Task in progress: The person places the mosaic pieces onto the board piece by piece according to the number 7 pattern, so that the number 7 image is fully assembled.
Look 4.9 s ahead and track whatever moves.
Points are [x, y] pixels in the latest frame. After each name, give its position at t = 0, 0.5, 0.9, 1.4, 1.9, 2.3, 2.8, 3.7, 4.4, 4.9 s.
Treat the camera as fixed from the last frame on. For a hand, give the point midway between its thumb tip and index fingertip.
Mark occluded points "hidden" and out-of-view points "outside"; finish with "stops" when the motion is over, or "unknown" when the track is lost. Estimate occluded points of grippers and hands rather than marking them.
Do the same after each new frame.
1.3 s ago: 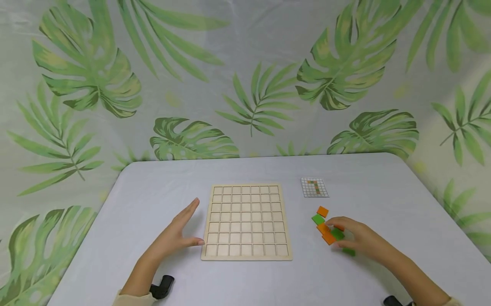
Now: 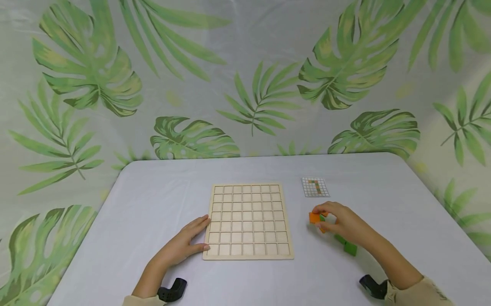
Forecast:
orange square tile: [315, 218] [271, 194] [246, 187] [240, 196] stops
green square tile: [323, 218] [323, 218] [323, 218] [323, 218] [323, 218] [323, 218] [323, 218] [317, 217] [314, 216] [311, 209]
right hand: [316, 219] [273, 194] [251, 186] [243, 195] [240, 197] [245, 189] [284, 189] [319, 214] [316, 215] [314, 208]

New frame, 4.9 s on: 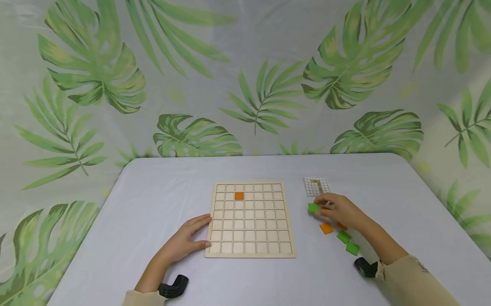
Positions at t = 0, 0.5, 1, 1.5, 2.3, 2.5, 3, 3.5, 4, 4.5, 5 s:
green square tile: [313, 208] [283, 188] [256, 186] [249, 195] stops
orange square tile: [326, 211] [326, 211] [326, 211] [326, 211] [326, 211] [326, 211] [326, 211] [325, 211] [322, 203] [296, 183] [267, 182]
right hand: [317, 208] [286, 188] [259, 186] [252, 196] [263, 188] [281, 186] [322, 200] [327, 211] [323, 202] [299, 184] [270, 182]

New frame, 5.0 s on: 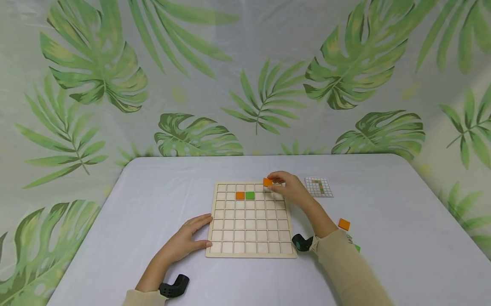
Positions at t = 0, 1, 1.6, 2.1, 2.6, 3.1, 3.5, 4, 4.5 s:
orange square tile: [268, 182] [259, 196] stops
green square tile: [345, 238] [345, 238] [345, 238] [345, 238] [344, 237] [334, 223] [308, 207] [268, 196] [260, 204]
right hand: [271, 182] [263, 193] [304, 198] [338, 225] [344, 237] [334, 224] [310, 207] [272, 196] [263, 203]

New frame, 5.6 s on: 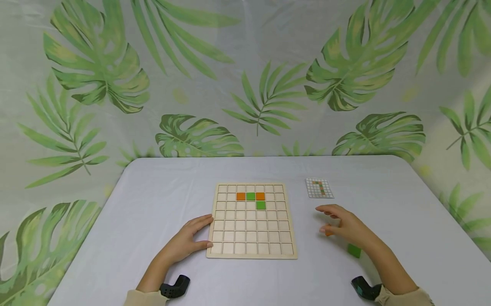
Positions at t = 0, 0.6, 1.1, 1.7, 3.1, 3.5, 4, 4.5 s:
orange square tile: [328, 232] [326, 228] [305, 209] [270, 209] [261, 215] stops
green square tile: [354, 251] [354, 251] [354, 251] [354, 251] [354, 251] [354, 251] [354, 250] [337, 233]
right hand: [319, 218] [326, 229] [305, 211] [271, 209] [316, 219] [342, 237] [353, 249] [337, 233]

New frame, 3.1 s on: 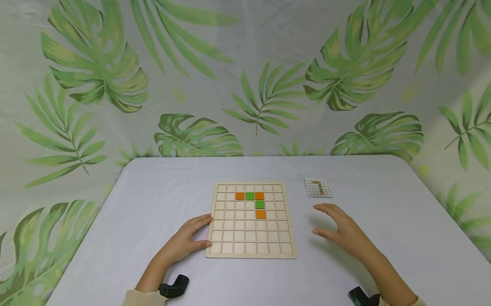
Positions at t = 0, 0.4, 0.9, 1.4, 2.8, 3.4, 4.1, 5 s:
green square tile: [352, 249] [352, 249] [353, 249] [336, 233] [261, 225] stops
right hand: [315, 218] [341, 236] [351, 248] [336, 233] [262, 226] [263, 223] [324, 216] [342, 223]

